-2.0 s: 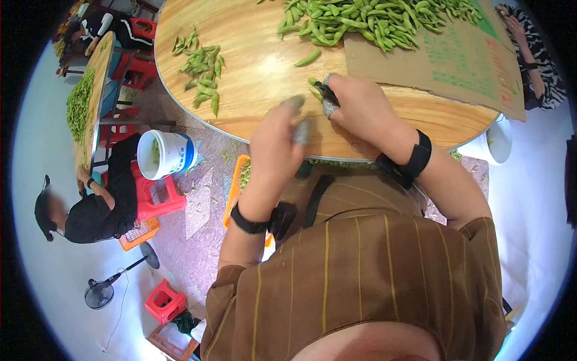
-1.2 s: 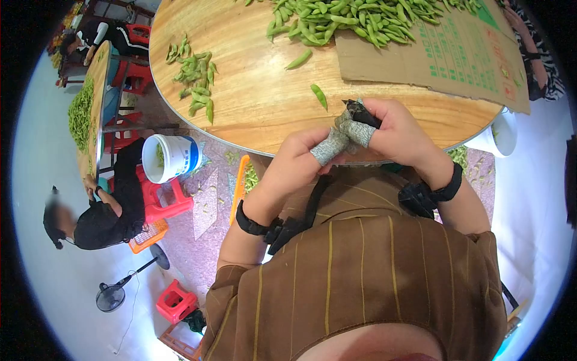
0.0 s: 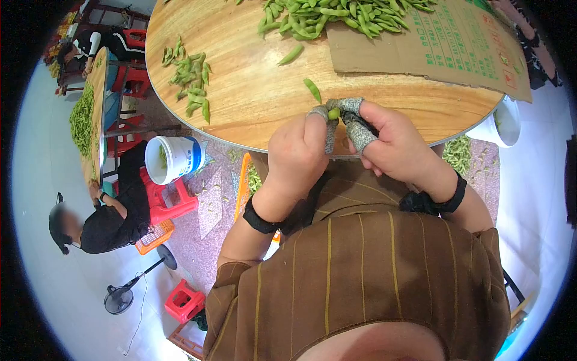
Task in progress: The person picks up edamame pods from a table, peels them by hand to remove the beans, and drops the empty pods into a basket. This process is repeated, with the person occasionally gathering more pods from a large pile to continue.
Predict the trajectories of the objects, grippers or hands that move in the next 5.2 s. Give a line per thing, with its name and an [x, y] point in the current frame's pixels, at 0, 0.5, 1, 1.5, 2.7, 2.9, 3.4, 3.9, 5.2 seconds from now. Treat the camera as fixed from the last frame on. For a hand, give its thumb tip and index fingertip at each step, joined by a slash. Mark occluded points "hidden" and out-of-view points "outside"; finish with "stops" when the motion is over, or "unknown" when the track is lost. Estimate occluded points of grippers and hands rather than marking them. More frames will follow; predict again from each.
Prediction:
small black peeling tool: [356, 121] [363, 128] [302, 77] [356, 100] [356, 118] [359, 119] [364, 118] [357, 128] [369, 147]
green edamame pod: [334, 115] [340, 137] hidden hidden hidden hidden hidden hidden hidden
green edamame pod: [313, 89] [313, 89] [309, 84] [332, 112] [335, 117] [329, 110] [341, 124] [335, 130] hidden
left hand: [324, 128]/[323, 126] [331, 156]/[337, 153] [238, 203]/[240, 190] [327, 132]/[335, 127] [328, 129]/[322, 130] [333, 122]/[326, 123] [332, 149]/[341, 146] [321, 144]/[322, 142] [284, 58]/[281, 56]
right hand: [360, 139]/[339, 124] [353, 141]/[355, 129] [311, 91]/[314, 84] [351, 122]/[343, 118] [359, 137]/[343, 129] [360, 134]/[340, 122] [355, 133]/[361, 122] [354, 134]/[354, 122] [361, 156]/[354, 130]

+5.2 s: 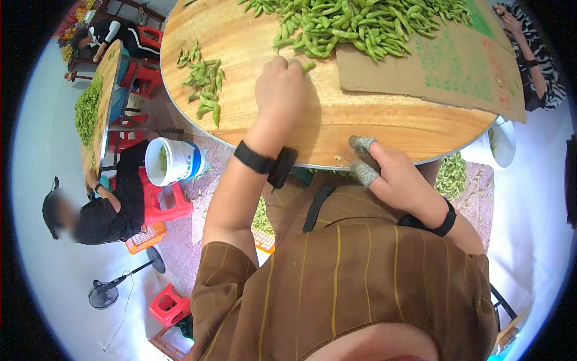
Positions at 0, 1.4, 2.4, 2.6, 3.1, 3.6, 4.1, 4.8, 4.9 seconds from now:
small black peeling tool: [367, 159] [375, 129] [365, 144] [379, 134] [375, 141] [377, 97] [374, 50] [392, 111] [383, 121]
green edamame pod: [306, 68] [356, 123] [349, 153] [344, 155] [352, 152] [276, 174] hidden hidden hidden
left hand: [296, 73]/[293, 71] [349, 141]/[348, 133] [339, 170]/[346, 167] [334, 168]/[344, 165] [348, 162]/[346, 159] [270, 184]/[259, 184] [332, 134]/[333, 128] [351, 116]/[359, 112] [355, 122]/[361, 122]
right hand: [360, 166]/[354, 143] [377, 150]/[358, 131] [360, 158]/[367, 142] [368, 149]/[367, 135] [365, 153]/[368, 146] [372, 106]/[375, 99] [376, 61]/[384, 56] [389, 124]/[381, 108] [387, 132]/[371, 111]

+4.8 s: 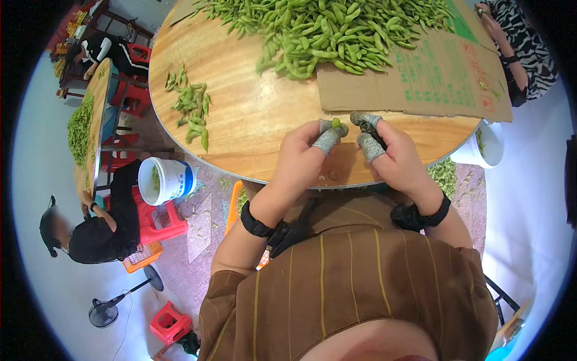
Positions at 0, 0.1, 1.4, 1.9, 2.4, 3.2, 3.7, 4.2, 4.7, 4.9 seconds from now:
small black peeling tool: [371, 131] [362, 141] [367, 152] [372, 139] [372, 141] [359, 147] [352, 144] [367, 125] [365, 133] [358, 146]
green edamame pod: [335, 124] [338, 131] [346, 150] [354, 154] [351, 154] [341, 159] [329, 148] [328, 134] [338, 141] [336, 136]
left hand: [332, 138]/[339, 133] [335, 144]/[341, 143] [333, 148]/[346, 150] [344, 159]/[359, 164] [348, 162]/[356, 163] [336, 174]/[346, 174] [319, 153]/[321, 147] [325, 139]/[331, 124] [331, 157]/[341, 157] [326, 152]/[335, 148]
right hand: [368, 144]/[360, 129] [367, 151]/[350, 132] [366, 163]/[347, 149] [362, 153]/[355, 153] [358, 154]/[355, 153] [345, 161]/[354, 148] [349, 157]/[349, 147] [349, 139]/[346, 134] [356, 152]/[350, 142] [361, 162]/[348, 151]

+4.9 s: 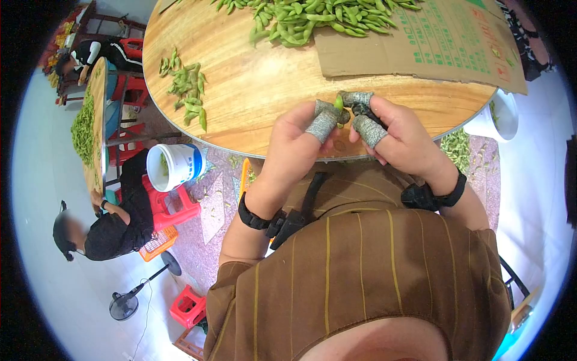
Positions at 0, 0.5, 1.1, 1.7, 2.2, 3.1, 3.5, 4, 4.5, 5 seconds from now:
small black peeling tool: [364, 112] [355, 107] [364, 103] [360, 111] [357, 110] [366, 106] [372, 105] [364, 115] [345, 92] [340, 107]
green edamame pod: [339, 102] [335, 105] [341, 116] [334, 107] [336, 107] [344, 130] [347, 123] [339, 126] [309, 115] hidden
left hand: [329, 121]/[338, 115] [322, 126]/[321, 120] [323, 118]/[337, 124] [324, 119]/[332, 118] [326, 126]/[334, 117] [332, 126]/[345, 139] [342, 137]/[348, 131] [329, 124]/[339, 127] [287, 123]/[308, 116] [227, 196]/[223, 188]
right hand: [368, 130]/[353, 118] [355, 123]/[336, 110] [356, 118]/[346, 118] [364, 129]/[344, 113] [364, 131]/[337, 108] [352, 122]/[351, 126] [351, 115]/[353, 113] [353, 124]/[356, 115] [334, 107]/[332, 98] [334, 119]/[330, 106]

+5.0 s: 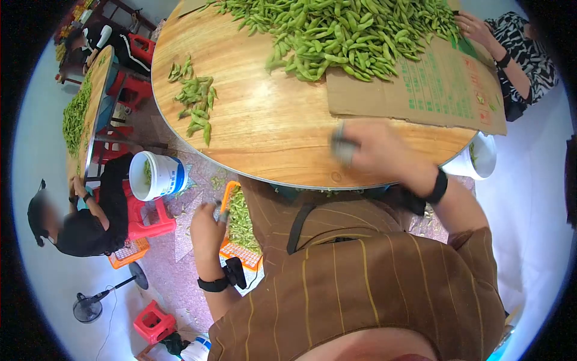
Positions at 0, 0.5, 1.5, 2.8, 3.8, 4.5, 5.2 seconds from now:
small black peeling tool: [345, 142] [359, 103] [363, 143] [374, 134] [366, 140] [368, 142] [365, 146]
green edamame pod: hidden [340, 108] [342, 136] [349, 150] [339, 146] [339, 131] [341, 137]
left hand: [221, 212]/[217, 204] [329, 133]/[329, 122] [336, 151]/[342, 146] [347, 157]/[352, 162] [338, 152]/[343, 149] [339, 151]/[347, 148] [339, 159]/[344, 153]
right hand: [339, 151]/[337, 140] [342, 107]/[341, 106] [367, 158]/[350, 142] [362, 146]/[358, 146] [360, 150]/[360, 142] [371, 158]/[359, 142] [370, 162]/[351, 145]

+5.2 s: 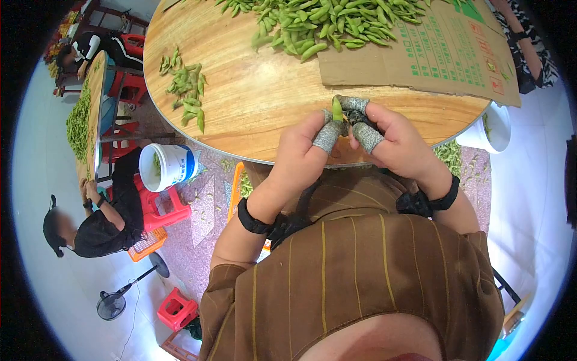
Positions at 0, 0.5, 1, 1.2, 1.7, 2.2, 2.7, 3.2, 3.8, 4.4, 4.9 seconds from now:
small black peeling tool: [359, 118] [359, 120] [359, 118] [360, 115] [360, 119] [342, 129] [344, 141] [308, 42] [335, 106] [341, 124] [347, 129]
green edamame pod: [337, 110] [343, 118] [342, 110] [341, 111] [338, 142] [321, 139] [307, 147] [255, 174] [255, 174] [255, 174] hidden
green edamame pod: hidden hidden hidden hidden hidden hidden hidden hidden [297, 116] [320, 122] [331, 127]
left hand: [332, 134]/[339, 128] [332, 132]/[340, 127] [326, 129]/[323, 122] [334, 126]/[332, 120] [329, 144]/[336, 151] [313, 139]/[319, 138] [296, 150]/[310, 152] [228, 196]/[224, 195] [297, 138]/[306, 148] [326, 141]/[328, 143] [326, 145]/[334, 144]
right hand: [366, 136]/[344, 118] [363, 130]/[342, 116] [362, 138]/[343, 119] [363, 136]/[345, 118] [346, 134]/[352, 122] [336, 139]/[341, 130] [332, 153]/[336, 147] [319, 50]/[319, 45] [324, 118]/[317, 96] [353, 146]/[333, 138] [353, 140]/[333, 127]

